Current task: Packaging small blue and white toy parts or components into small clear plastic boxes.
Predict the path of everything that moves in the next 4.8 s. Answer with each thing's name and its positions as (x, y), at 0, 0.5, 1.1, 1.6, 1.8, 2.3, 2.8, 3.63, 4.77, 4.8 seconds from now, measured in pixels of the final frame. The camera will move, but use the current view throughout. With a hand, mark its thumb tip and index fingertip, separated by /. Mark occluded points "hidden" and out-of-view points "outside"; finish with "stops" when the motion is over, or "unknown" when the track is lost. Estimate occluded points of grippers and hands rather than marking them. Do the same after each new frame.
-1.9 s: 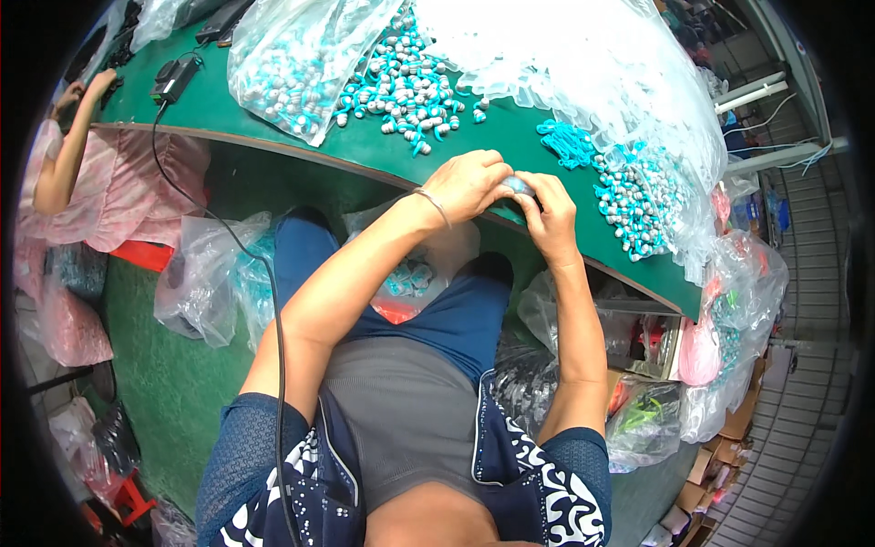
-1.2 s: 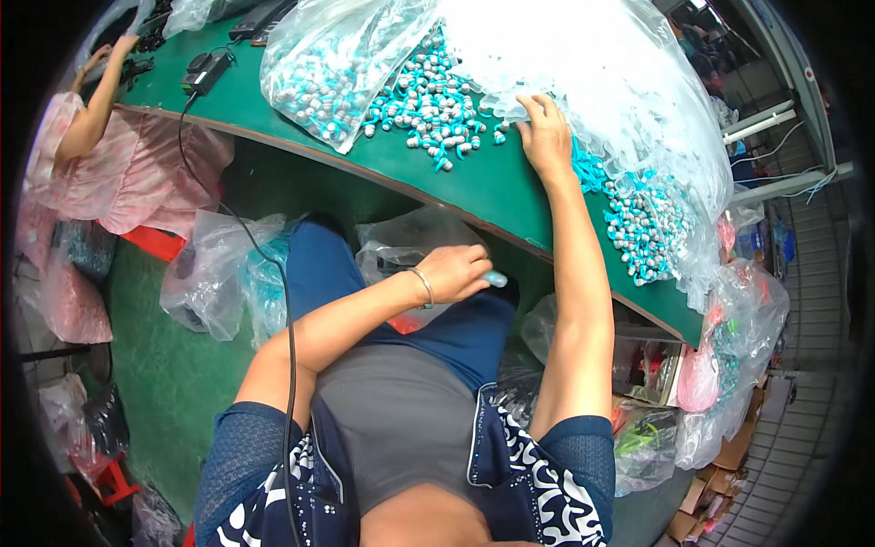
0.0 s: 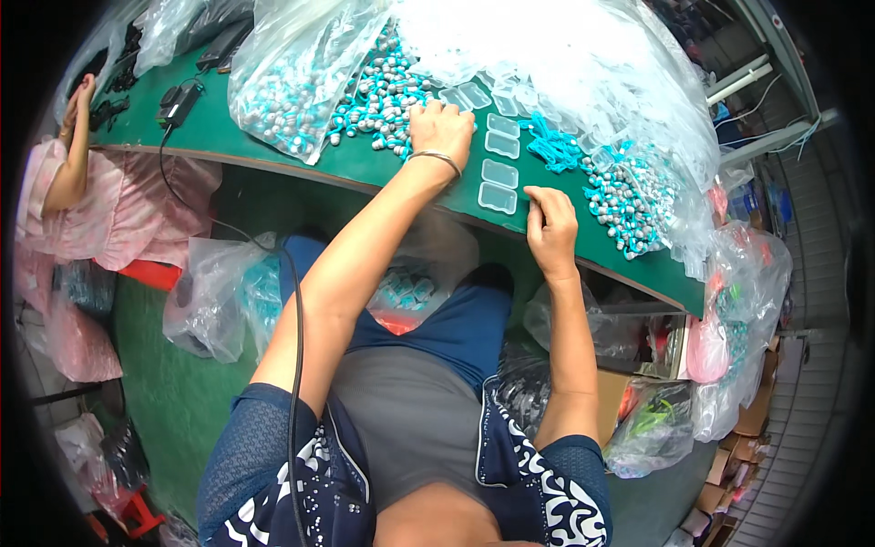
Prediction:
blue plastic clip: hidden hidden (541, 164) (491, 188) (489, 186) (498, 187) stops
left hand: (464, 129)/(462, 126) (467, 171)/(470, 164) (473, 175)/(477, 166) (488, 193)/(490, 164) (491, 206)/(491, 176) (479, 188)/(490, 160) (459, 175)/(466, 169) (466, 183)/(466, 172) (471, 186)/(470, 179) (471, 186)/(470, 179)
right hand: (533, 204)/(527, 191) (544, 156)/(547, 148) (544, 176)/(548, 167) (506, 198)/(509, 188) (505, 190)/(508, 182) (565, 193)/(566, 180) (575, 198)/(574, 189) (584, 211)/(590, 204) (555, 208)/(553, 200) (555, 208)/(553, 201)

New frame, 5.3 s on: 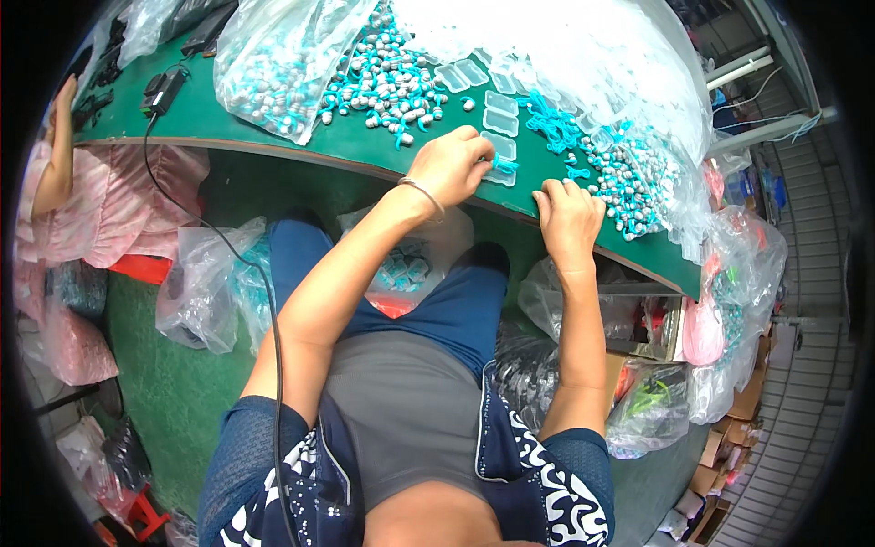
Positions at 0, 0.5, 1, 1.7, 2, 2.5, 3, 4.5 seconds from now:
small clear plastic box: (500, 114) (500, 114) (500, 114) (500, 114) (500, 114) (500, 114) (500, 114) (498, 147)
blue and white earplug: (544, 195) (540, 195) (507, 176) (507, 180) (509, 179) (506, 183) hidden hidden
blue and white earplug: (485, 159) (488, 163) (486, 172) (490, 175) (491, 174) (487, 177) hidden hidden
left hand: (486, 166)/(488, 156) (488, 172)/(490, 153) (488, 184)/(492, 157) (489, 185)/(491, 160) (488, 184)/(492, 158) (488, 187)/(492, 151) (490, 176)/(491, 160) (486, 165)/(488, 140)
right hand: (543, 195)/(546, 193) (545, 204)/(547, 196) (508, 178)/(510, 170) (522, 187)/(518, 161) (509, 154)/(511, 139) (512, 153)/(512, 138) (501, 179)/(500, 157) (550, 128)/(555, 118)

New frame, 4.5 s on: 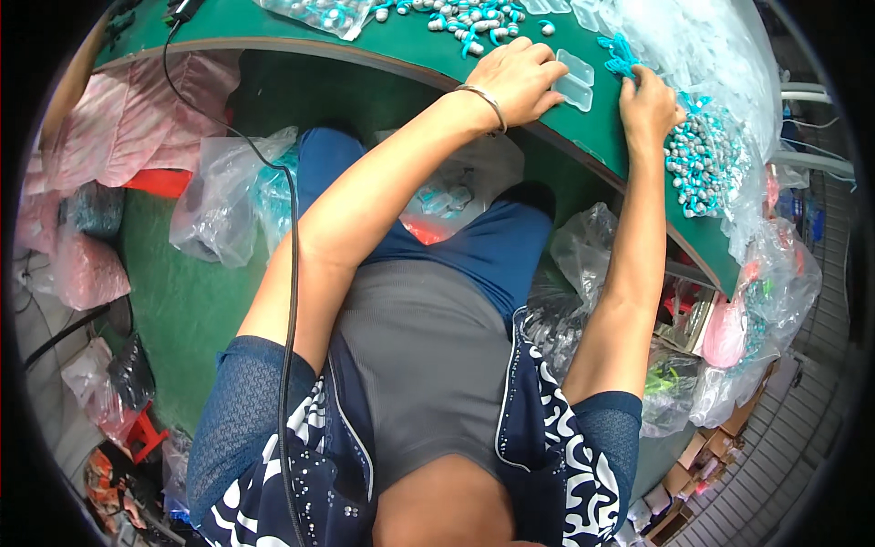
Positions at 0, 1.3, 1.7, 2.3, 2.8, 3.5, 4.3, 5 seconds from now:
blue plastic clip: (625, 68) (563, 82) (572, 86) stops
blue and white earplug: (547, 27) (547, 27) (547, 27) (540, 55) (534, 79) hidden hidden hidden
blue and white earplug: hidden hidden hidden (635, 134) (620, 128) (590, 98) (578, 101) (576, 105)
left hand: (555, 97)/(562, 71) (549, 102)/(557, 75) (542, 78)/(554, 59) (543, 33)/(552, 25) (523, 79)/(526, 74) (553, 86)/(558, 80) (558, 87)/(564, 78) (551, 106)/(560, 77)
right hand: (625, 77)/(631, 68) (572, 92)/(575, 87) (604, 95)/(605, 88) (651, 140)/(652, 138) (621, 136)/(627, 128) (594, 109)/(599, 104) (579, 105)/(583, 98) (577, 81)/(583, 65)

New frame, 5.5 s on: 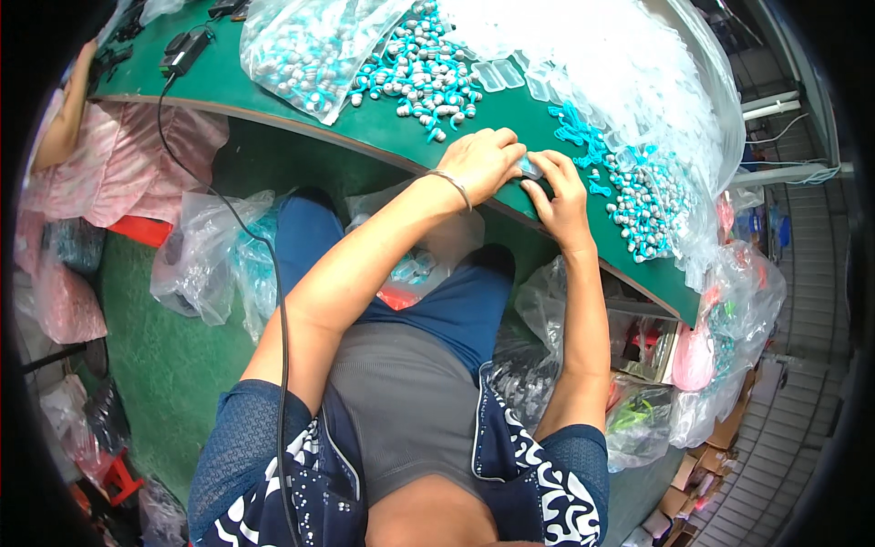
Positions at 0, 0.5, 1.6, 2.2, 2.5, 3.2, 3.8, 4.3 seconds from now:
small clear plastic box: (528, 167) (523, 166) hidden hidden hidden (448, 273) (532, 173) (536, 168)
blue plastic clip: hidden hidden hidden hidden hidden (438, 268) (520, 174) (529, 178)
left hand: (512, 174)/(522, 150) (522, 169)/(516, 157) (382, 271)/(384, 263) (383, 272)/(384, 263) (382, 271)/(385, 262) (427, 305)/(455, 236) (506, 202)/(522, 137) (510, 187)/(520, 153)
right hand: (528, 178)/(532, 156) (527, 172)/(527, 159) (420, 260)/(421, 252) (419, 264)/(418, 257) (423, 262)/(418, 255) (476, 259)/(462, 250) (536, 150)/(528, 146) (567, 159)/(567, 146)

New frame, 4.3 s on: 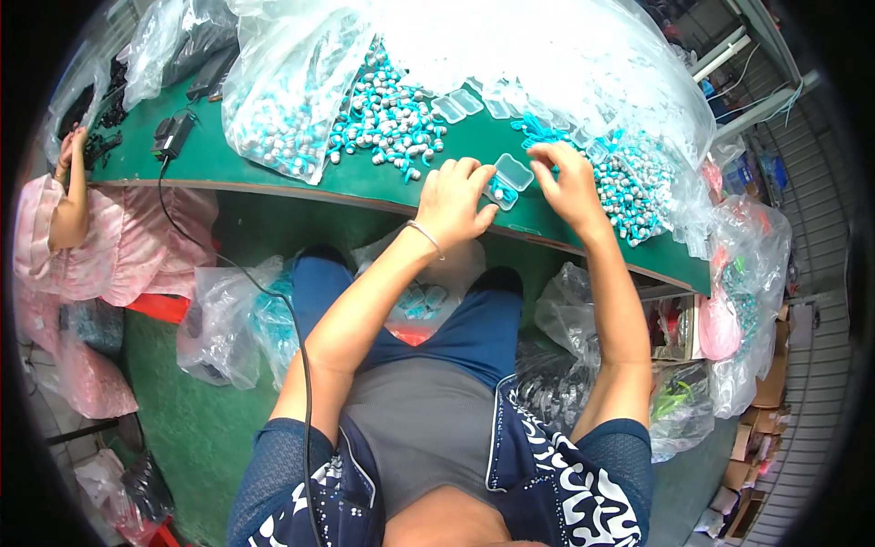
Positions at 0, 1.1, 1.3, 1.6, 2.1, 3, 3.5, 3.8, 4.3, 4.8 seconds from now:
small clear plastic box: (507, 182) (511, 182) (511, 182) (511, 181) (511, 180) (498, 199) (497, 193) (498, 190) (499, 184) (503, 182)
left hand: (491, 207)/(492, 172) (486, 193)/(496, 178) (487, 192)/(496, 178) (486, 192)/(495, 176) (488, 197)/(497, 171) (495, 203)/(489, 191) (493, 205)/(495, 171) (489, 204)/(498, 165) (487, 201)/(485, 187) (495, 194)/(488, 182)
right hand: (536, 165)/(533, 154) (514, 198)/(517, 197) (516, 199)/(518, 192) (519, 201)/(519, 188) (538, 185)/(543, 169) (502, 204)/(503, 189) (502, 206)/(507, 174) (517, 199)/(525, 173) (507, 203)/(513, 198) (522, 191)/(525, 187)

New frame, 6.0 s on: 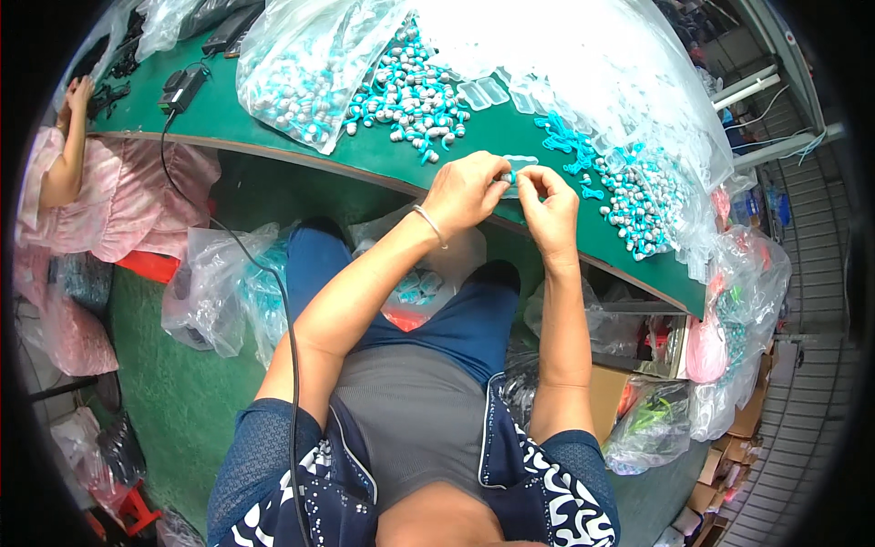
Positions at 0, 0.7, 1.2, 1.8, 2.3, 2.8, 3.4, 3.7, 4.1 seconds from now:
blue and white earplug: hidden hidden hidden hidden (549, 184) (548, 187) (527, 189) hidden hidden
left hand: (507, 186)/(506, 173) (495, 186)/(495, 174) (496, 186)/(495, 174) (495, 188)/(496, 177) (487, 184)/(492, 174) (480, 178)/(481, 172) (505, 188)/(504, 183) (503, 188)/(501, 183) (505, 192)/(509, 190)
right hand: (519, 178)/(520, 174) (529, 184)/(529, 181) (525, 183)/(524, 176) (518, 183)/(519, 177) (549, 182)/(549, 175) (552, 194)/(554, 189) (526, 194)/(527, 189) stops

